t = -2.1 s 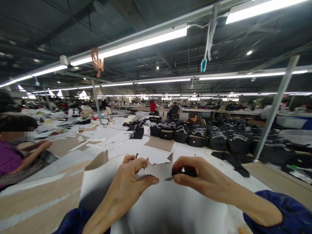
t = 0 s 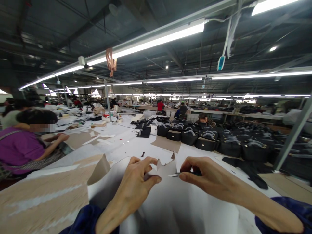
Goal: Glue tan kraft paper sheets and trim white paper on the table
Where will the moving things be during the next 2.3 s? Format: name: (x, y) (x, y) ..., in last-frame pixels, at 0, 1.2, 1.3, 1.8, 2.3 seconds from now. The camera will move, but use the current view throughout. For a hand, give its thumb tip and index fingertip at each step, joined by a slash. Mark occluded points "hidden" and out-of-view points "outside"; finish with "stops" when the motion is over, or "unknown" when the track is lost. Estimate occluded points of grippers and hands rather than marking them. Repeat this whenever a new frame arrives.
large tan paper sheet with white backing: (165, 201) (150, 198) (150, 200) (151, 206) (148, 206)
blue thread snips: (185, 174) (173, 173) (174, 171) (178, 175) (170, 179)
left hand: (160, 176)/(160, 166) (150, 181)/(143, 182) (151, 182)/(142, 186) (154, 188)/(145, 191) (154, 187)/(148, 190)
right hand: (178, 175)/(181, 177) (165, 171)/(174, 179) (166, 170)/(176, 180) (168, 176)/(172, 180) (160, 180)/(168, 186)

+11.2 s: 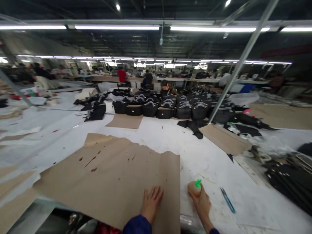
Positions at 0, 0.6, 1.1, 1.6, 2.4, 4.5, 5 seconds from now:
large tan paper sheet with white backing: (119, 181) (124, 185) (117, 186) (126, 206) (131, 176) stops
glue bottle with green nozzle: (195, 189) (189, 186) (201, 201) (215, 220) (200, 178) (192, 167) (188, 163)
left hand: (157, 202)/(159, 188) (169, 216)/(166, 194) (169, 217)/(167, 195) (184, 232)/(179, 208) (189, 222)/(192, 199) (191, 212)/(192, 198) (192, 210)/(193, 198)
right hand: (191, 189)/(201, 184) (190, 187)/(189, 186) unknown

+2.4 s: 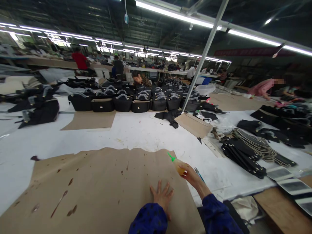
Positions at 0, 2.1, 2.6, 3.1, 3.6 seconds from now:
glue bottle with green nozzle: (180, 167) (172, 157) (168, 154) (174, 153) (167, 152)
left hand: (173, 214)/(175, 190) (175, 204)/(175, 189) (176, 202)/(175, 189) (173, 198)/(175, 189) (173, 197)/(175, 189)
right hand: (180, 164)/(180, 163) (171, 154)/(175, 152) (166, 154)/(171, 150) (172, 153)/(177, 150) (166, 153)/(170, 149)

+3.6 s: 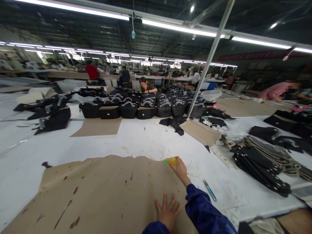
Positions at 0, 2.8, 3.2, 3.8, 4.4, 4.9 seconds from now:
glue bottle with green nozzle: (173, 162) (157, 160) (171, 165) (169, 164) (141, 155) (139, 154)
left hand: (180, 215)/(182, 206) (175, 210)/(179, 198) (180, 223)/(182, 206) (145, 204)/(142, 187) (132, 192)/(125, 185) (131, 191)/(123, 185)
right hand: (171, 163)/(176, 158) (155, 161)/(160, 157) (168, 165)/(174, 161) (166, 165)/(171, 162) (140, 158)/(143, 151) (137, 157)/(140, 151)

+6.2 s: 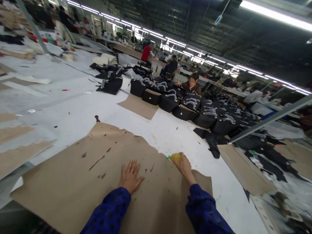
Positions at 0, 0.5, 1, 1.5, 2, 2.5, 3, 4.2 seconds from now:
glue bottle with green nozzle: (176, 158) (165, 150) (157, 147) (161, 148) (156, 145) (148, 141) (151, 145) (126, 127)
left hand: (142, 177)/(140, 164) (141, 176)/(139, 163) (140, 176)/(138, 162) (138, 172)/(133, 160) (137, 171)/(131, 160) (130, 171)/(130, 161) (120, 170)/(117, 156) unknown
right hand: (174, 159)/(179, 155) (162, 152)/(167, 147) (153, 148)/(159, 143) (158, 149)/(163, 145) (153, 146)/(158, 141) (146, 143)/(150, 139) (148, 144)/(153, 142) (122, 129)/(127, 124)

